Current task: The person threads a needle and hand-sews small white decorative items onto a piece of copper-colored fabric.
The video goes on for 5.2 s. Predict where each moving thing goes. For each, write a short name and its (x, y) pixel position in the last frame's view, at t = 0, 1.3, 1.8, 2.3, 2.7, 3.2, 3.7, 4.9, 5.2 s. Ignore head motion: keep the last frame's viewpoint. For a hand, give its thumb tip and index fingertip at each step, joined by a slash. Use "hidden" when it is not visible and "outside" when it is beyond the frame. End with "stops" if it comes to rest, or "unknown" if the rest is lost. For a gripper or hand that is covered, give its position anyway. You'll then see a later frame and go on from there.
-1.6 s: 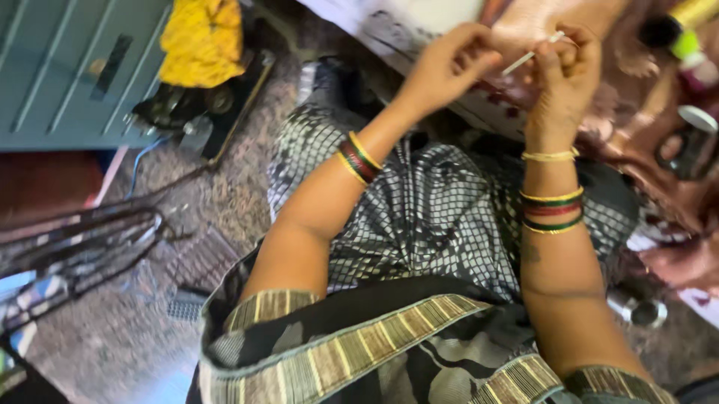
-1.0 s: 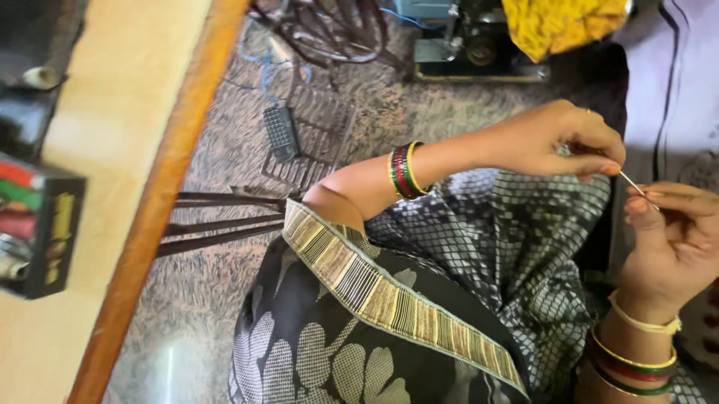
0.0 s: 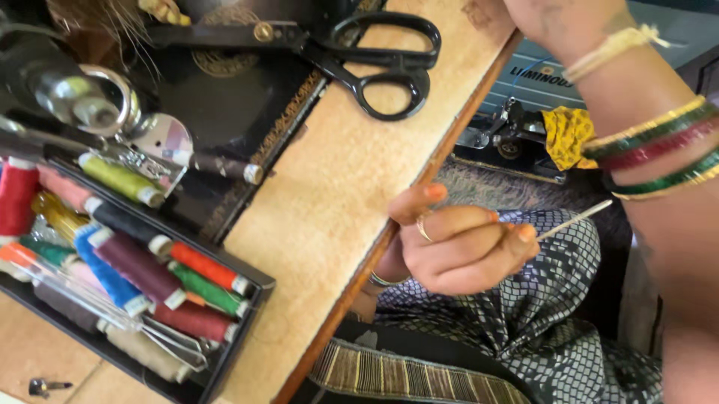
thin silver needle tool: (570, 222) (605, 142) hidden hidden hidden hidden hidden hidden hidden
left hand: (535, 234)/(527, 245) (563, 167)/(549, 186) unknown
right hand: (496, 14)/(508, 17) outside outside outside outside outside outside outside outside

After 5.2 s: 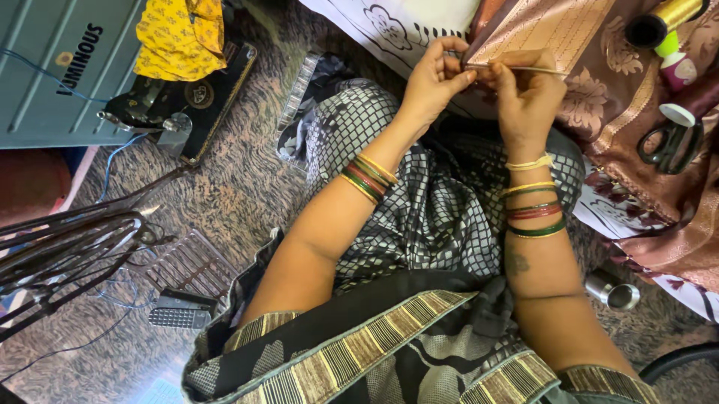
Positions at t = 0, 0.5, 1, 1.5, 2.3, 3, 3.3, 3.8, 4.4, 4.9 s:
thin silver needle tool: (517, 68) (505, 77) (509, 69) (493, 82) (504, 80) (519, 58) (517, 63) (508, 65) (528, 55) (513, 75)
copper-colored fabric with tassels: (592, 79) (581, 82) (574, 84) (570, 88) (586, 86) (595, 84) (598, 79) (594, 80) (603, 76) (603, 80)
left hand: (473, 74)/(467, 51) (480, 80)/(475, 54) (481, 55)/(477, 72) (478, 52)/(469, 72) (478, 76)/(464, 41) (470, 63)/(462, 44) (473, 37)/(470, 56) (485, 47)/(477, 63) (465, 15)/(464, 43) (487, 51)/(475, 58)
right hand: (499, 63)/(507, 63) (483, 71)/(493, 74) (494, 63)/(494, 67) (478, 75)/(483, 80) (489, 76)/(493, 73) (499, 55)/(504, 55) (502, 59)/(507, 62) (505, 58)/(497, 59) (520, 60)/(506, 70) (498, 69)/(497, 70)

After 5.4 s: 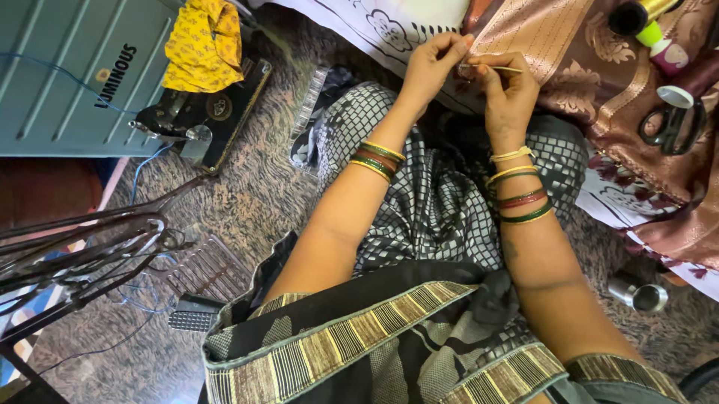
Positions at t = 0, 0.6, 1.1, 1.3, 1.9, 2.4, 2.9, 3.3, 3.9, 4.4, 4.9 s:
thin silver needle tool: (492, 66) (484, 66) (488, 59) (489, 57) (487, 59) (476, 62) (416, 86) (447, 80) (510, 68) (497, 69) (490, 65)
copper-colored fabric with tassels: (586, 67) (577, 73) (573, 72) (577, 72) (577, 73) (577, 64) (575, 69) (575, 69) (578, 71) (573, 70) (572, 70)
left hand: (466, 46)/(462, 51) (469, 78)/(443, 40) (463, 82)/(451, 38) (463, 77)/(448, 44) (469, 49)/(467, 60) (456, 45)/(458, 48) (393, 78)/(394, 81) (431, 110)/(435, 100) (476, 77)/(460, 67) (469, 71)/(460, 64) (469, 73)/(453, 65)
right hand: (482, 64)/(485, 64) (479, 66)/(476, 62) (475, 65)/(470, 65) (478, 59)/(479, 57) (481, 54)/(479, 59) (478, 56)/(477, 59) (492, 59)/(512, 41) (448, 111)/(449, 96) (506, 63)/(509, 62) (487, 66)/(487, 62) (480, 64)/(482, 62)

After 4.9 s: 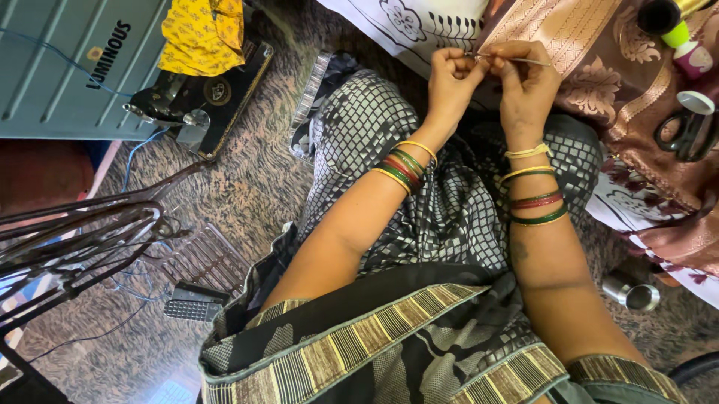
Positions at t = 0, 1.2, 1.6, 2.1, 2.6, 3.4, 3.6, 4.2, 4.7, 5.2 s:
thin silver needle tool: (509, 58) (517, 42) (390, 34) outside hidden hidden hidden hidden outside outside
maroon thread spool: (704, 90) (704, 90) (704, 90) (704, 90) (704, 90) (704, 90) (689, 71) outside outside outside
copper-colored fabric with tassels: (600, 67) (627, 81) (624, 36) stops
left hand: (482, 64)/(466, 53) (454, 73)/(456, 70) (368, 69)/(367, 74) outside outside (446, 3)/(430, 10) (449, 8)/(439, 5) (533, 74)/outside (438, 3)/(453, 16) outside
right hand: (498, 56)/(501, 54) (505, 47)/(522, 31) (520, 52)/(549, 26) (489, 75)/(496, 58) (614, 337)/(576, 341) (592, 222)/(593, 202) unknown

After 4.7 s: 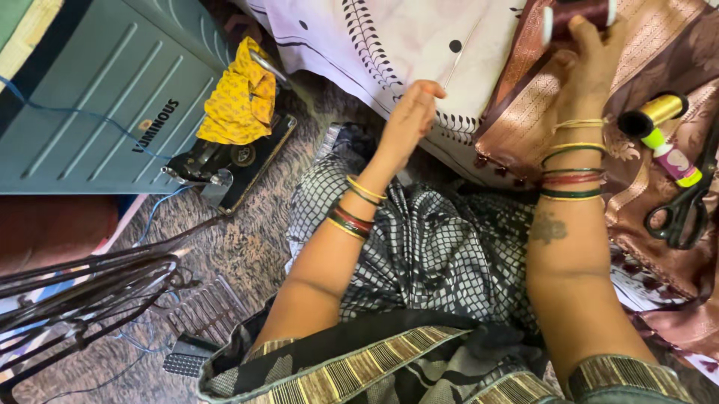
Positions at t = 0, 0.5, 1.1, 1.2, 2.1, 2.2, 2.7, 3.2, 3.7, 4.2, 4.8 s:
maroon thread spool: (579, 17) (596, 39) (582, 31) (554, 29) hidden hidden hidden hidden (536, 17) stops
left hand: (432, 93)/(444, 102) (347, 79)/(361, 81) (318, 78)/(333, 79) (339, 81)/(354, 82) (351, 79)/(362, 71) (335, 78)/(348, 67) (309, 83)/(323, 73) (301, 77)/(318, 71) (319, 73)/(340, 71) (325, 70)/(336, 64) (399, 66)/(415, 71)
right hand: (577, 27)/(591, 19) (607, 39)/(610, 38) (594, 28)/(610, 16) (564, 23)/(588, 7) (457, 97)/(456, 51) (456, 96)/(455, 58) (429, 113)/(428, 103) (460, 74)/(473, 32) (430, 98)/(434, 45) (591, 23)/(594, 26) (459, 103)/(505, 23)

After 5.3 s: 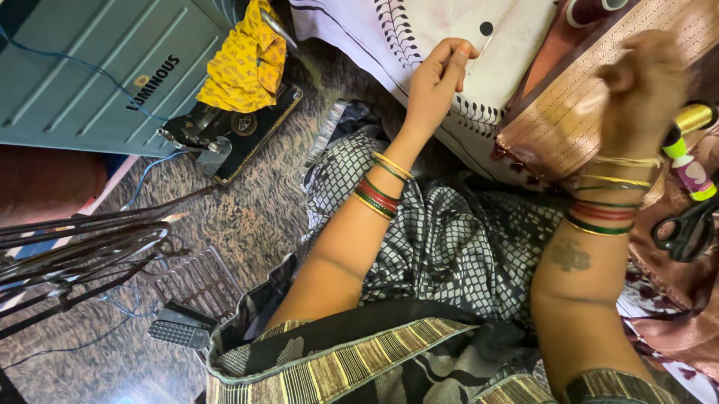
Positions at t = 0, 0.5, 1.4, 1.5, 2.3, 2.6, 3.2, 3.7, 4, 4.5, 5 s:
left hand: (464, 50)/(474, 57) (459, 49)/(463, 54) (480, 78)/(488, 96) (472, 69)/(486, 86) (422, 39)/(439, 36) (420, 37)/(436, 35) (464, 54)/(474, 58) (423, 37)/(438, 37) (418, 35)/(432, 30) (411, 34)/(428, 24) (402, 31)/(418, 23)
right hand: (636, 44)/(634, 50) (693, 48)/outside (661, 42)/(643, 48) (655, 43)/(639, 45) (712, 40)/(713, 33) (708, 41)/outside (490, 71)/(484, 57) (523, 67)/(510, 62) (485, 102)/(473, 101) (523, 85)/(512, 85) (591, 69)/(582, 66)

